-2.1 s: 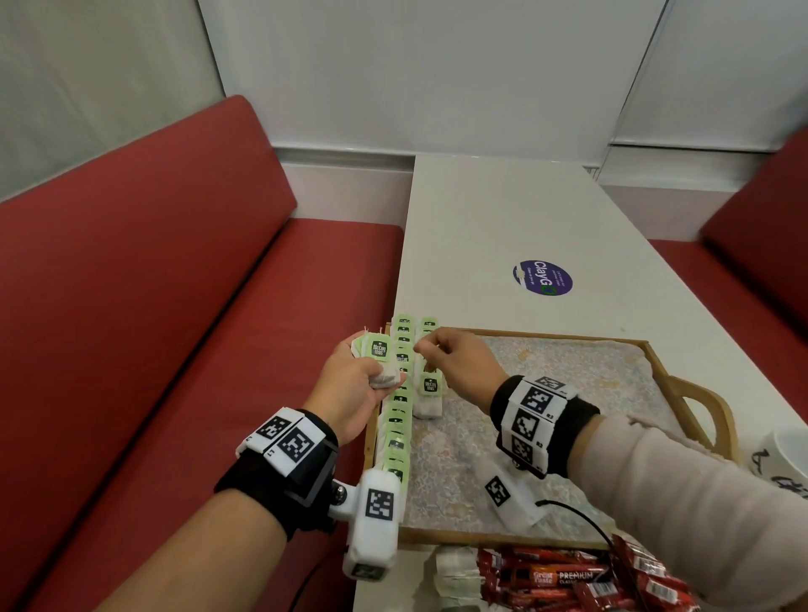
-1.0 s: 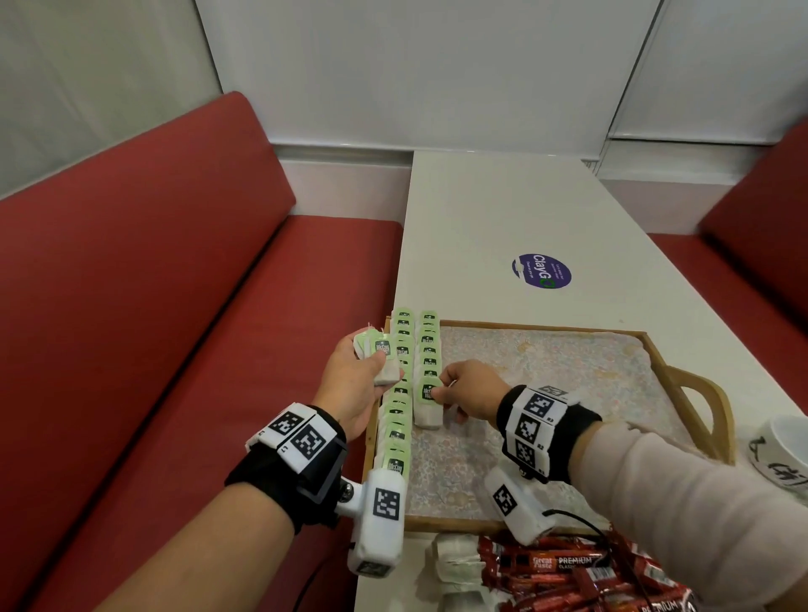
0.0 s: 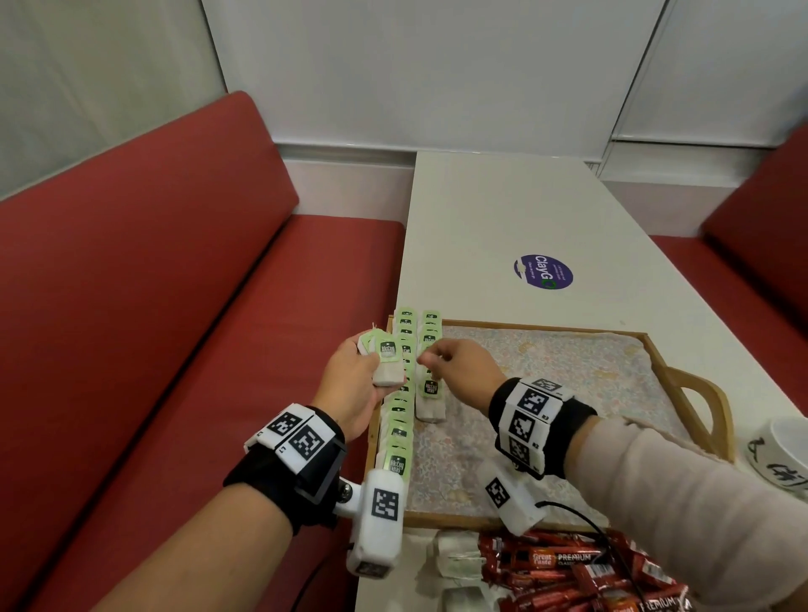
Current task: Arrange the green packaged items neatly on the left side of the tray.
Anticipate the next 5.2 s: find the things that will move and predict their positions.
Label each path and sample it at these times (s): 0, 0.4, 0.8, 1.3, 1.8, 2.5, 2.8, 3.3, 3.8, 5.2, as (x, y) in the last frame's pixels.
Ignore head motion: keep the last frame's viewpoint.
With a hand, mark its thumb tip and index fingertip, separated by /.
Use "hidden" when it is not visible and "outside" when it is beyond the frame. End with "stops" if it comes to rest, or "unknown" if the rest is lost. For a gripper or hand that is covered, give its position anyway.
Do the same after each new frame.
green-label tea bag: (389, 358) (410, 366) (435, 398) (431, 408) (429, 406) (430, 423) hidden hidden hidden hidden
green-label tea bag: hidden (391, 351) (385, 358) (381, 360) (385, 362) (426, 398) (431, 426) (430, 416) (429, 419) hidden
left hand: (376, 356)/(385, 334) (398, 354)/(400, 341) (382, 344)/(387, 341) (378, 347)/(382, 342) (383, 346)/(387, 343) (407, 375)/(400, 366) (403, 376)/(400, 370) (423, 419)/(432, 418) (430, 445)/(434, 440) (451, 502)/(469, 482)
right hand: (420, 353)/(420, 364) (411, 347)/(417, 355) (437, 381)/(445, 388) (429, 386)/(433, 389) (427, 398)/(428, 396) (427, 385)/(432, 391) (436, 410)/(438, 410) (432, 397)/(435, 395) (434, 410)/(440, 408) (434, 478)/(438, 478)

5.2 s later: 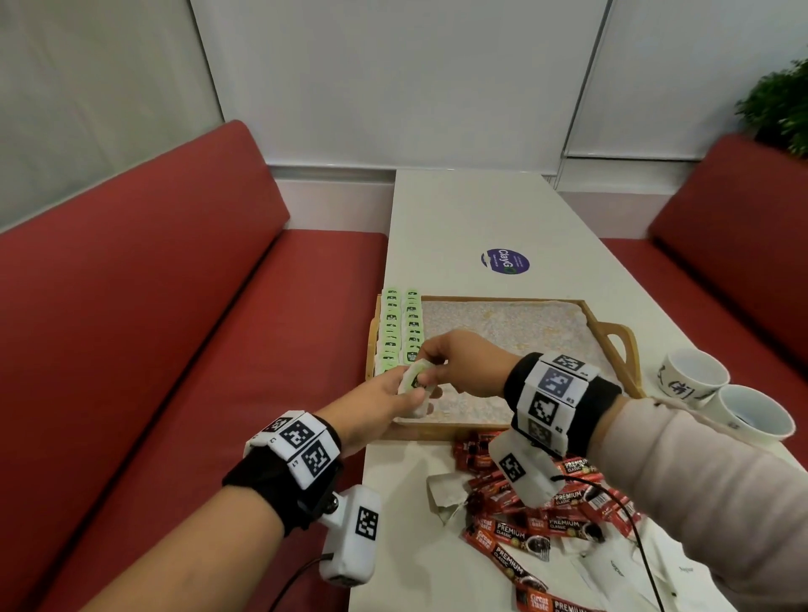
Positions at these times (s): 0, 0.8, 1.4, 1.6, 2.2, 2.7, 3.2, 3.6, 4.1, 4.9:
green-label tea bag: (414, 382) (423, 347) (415, 374) (411, 368) (411, 369) (412, 368) hidden hidden hidden hidden
green-label tea bag: hidden (387, 342) (377, 334) (376, 336) (377, 337) (392, 341) (415, 373) (412, 386) (413, 379) hidden
green-label tea bag: hidden hidden hidden hidden hidden (375, 345) (369, 350) (379, 351) (396, 366) (413, 392)
left hand: (427, 388)/(439, 377) (389, 341)/(400, 336) (379, 332)/(387, 328) (378, 335)/(388, 331) (379, 334)/(388, 332) (389, 354)/(396, 337) (367, 345)/(380, 341) (377, 346)/(385, 342) (398, 361)/(398, 354) (399, 383)/(410, 378)
right hand: (415, 376)/(417, 376) (425, 327)/(432, 330) (409, 365)/(416, 363) (406, 358)/(414, 356) (408, 364)/(405, 365) (392, 327)/(394, 333) (413, 358)/(418, 362) (409, 368)/(416, 372) (396, 342)/(402, 354) (413, 378)/(418, 376)

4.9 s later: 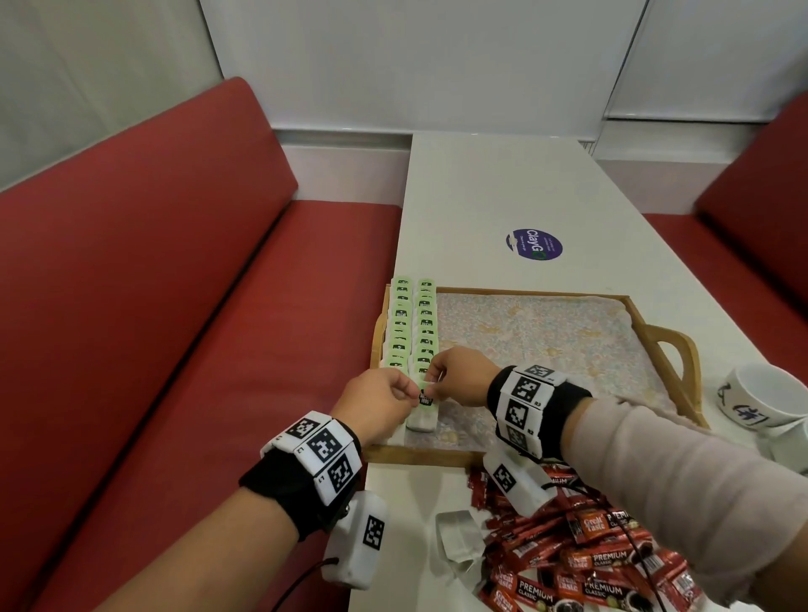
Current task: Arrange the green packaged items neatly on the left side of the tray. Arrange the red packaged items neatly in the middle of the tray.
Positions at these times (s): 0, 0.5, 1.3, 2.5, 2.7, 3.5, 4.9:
green-label tea bag: hidden hidden (456, 529) (430, 405) (424, 420) hidden hidden
green-label tea bag: hidden hidden hidden (398, 378) (393, 379) (419, 423) (420, 421)
left hand: (407, 399)/(420, 396) (414, 472)/(444, 456) (465, 508)/(460, 500) (390, 361)/(393, 363) (385, 363)/(390, 365) (425, 411)/(422, 399) (487, 515)/(492, 496)
right hand: (423, 392)/(430, 388) (433, 386)/(447, 381) (472, 423)/(488, 425) (424, 400)/(432, 404) (418, 416)/(433, 418) (434, 409)/(441, 411) (488, 468)/(492, 462)

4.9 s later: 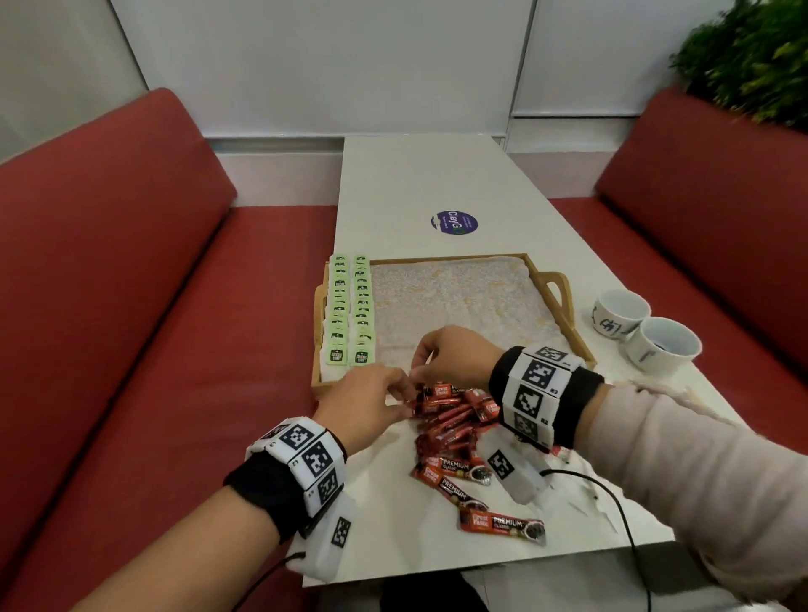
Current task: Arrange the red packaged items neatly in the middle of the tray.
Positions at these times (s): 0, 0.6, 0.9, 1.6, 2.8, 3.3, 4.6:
bunch of red coffee sachets: hidden hidden hidden (481, 468) (467, 420) (477, 429) (459, 389)
left hand: (412, 409)/(415, 395) (458, 490)/(474, 475) (464, 491)/(474, 475) (481, 439)/(490, 435) (475, 449)/(478, 422) (506, 448)/(492, 432) (467, 364)/(476, 387)
right hand: (409, 372)/(413, 371) (501, 545)/(500, 516) (513, 525)/(504, 504) (484, 474)/(478, 447) (567, 425)/(552, 412) (569, 415)/(554, 409) (515, 377)/(516, 355)

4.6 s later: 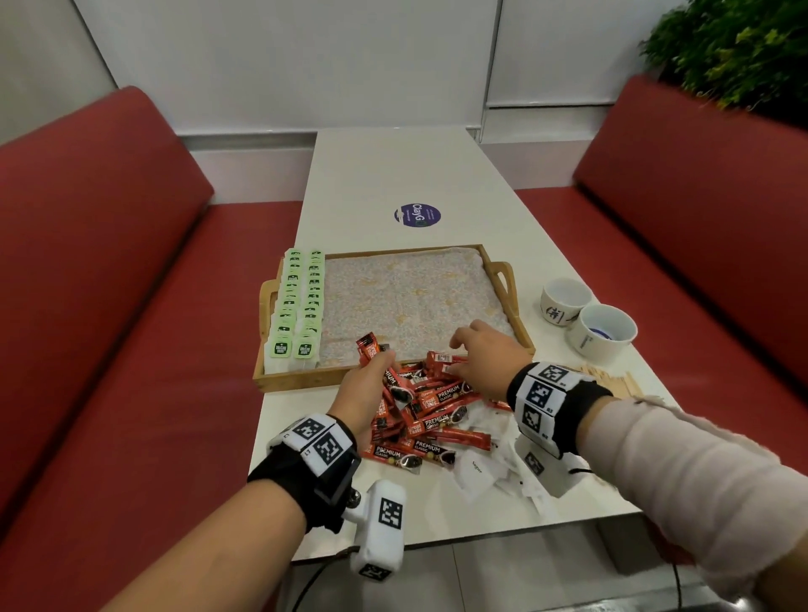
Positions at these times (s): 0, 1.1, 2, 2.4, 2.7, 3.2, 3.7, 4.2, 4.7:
red coffee sachet: hidden hidden (354, 320) (351, 308) (349, 261) (348, 252) stops
red coffee sachet: hidden hidden hidden hidden hidden (304, 264) (307, 261) (308, 260) (327, 250)
bunch of red coffee sachets: (385, 376) (376, 371) (322, 344) (312, 324) (286, 280) (287, 259) (287, 254) (288, 254) (296, 257)
left hand: (394, 352)/(400, 374) (387, 344)/(396, 354) (347, 338)/(351, 324) (335, 324)/(329, 305) (304, 275)/(298, 264) (303, 254)/(297, 243) (307, 250)/(301, 241) (307, 248)/(302, 241) (316, 256)/(314, 243)
right hand: (446, 364)/(451, 343) (409, 339)/(409, 336) (366, 323)/(365, 311) (350, 292)/(348, 278) (360, 257)/(363, 252) (355, 254)/(356, 250) (352, 256)/(356, 255) (332, 231)/(335, 232) (329, 224)/(321, 218)

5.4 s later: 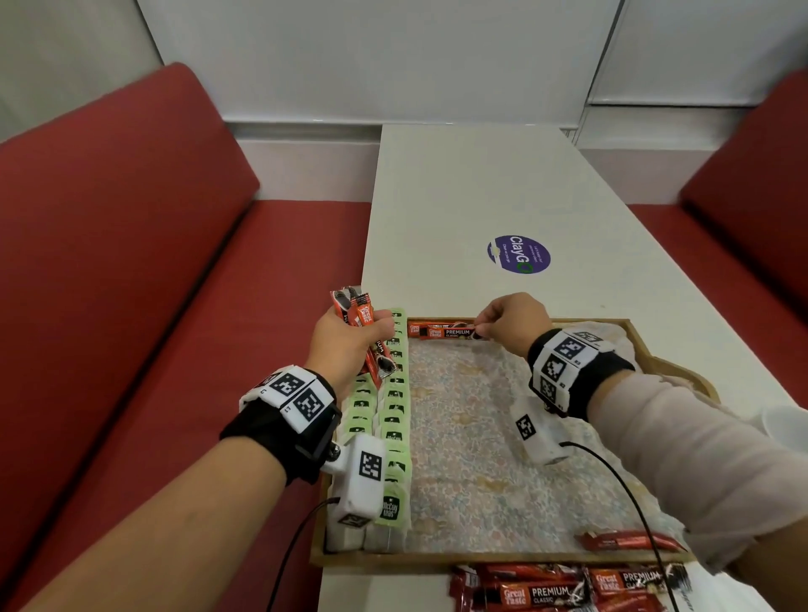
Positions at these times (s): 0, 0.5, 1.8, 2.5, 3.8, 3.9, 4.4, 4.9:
red coffee sachet: hidden hidden (368, 344) (369, 344) (416, 310) (432, 315) (442, 349) (440, 350)
bunch of red coffee sachets: (364, 331) (364, 332) (348, 321) stops
left hand: (392, 327)/(382, 314) (391, 324)/(383, 319) (388, 312)/(370, 311) (387, 310)/(370, 309) (377, 306)/(363, 312) stops
right hand: (478, 328)/(476, 327) (462, 332)/(462, 332) (472, 331)/(473, 332) (459, 341)/(467, 338) (447, 323)/(439, 319) (464, 319)/(454, 318) (474, 346)/(471, 346) (465, 348)/(469, 340)

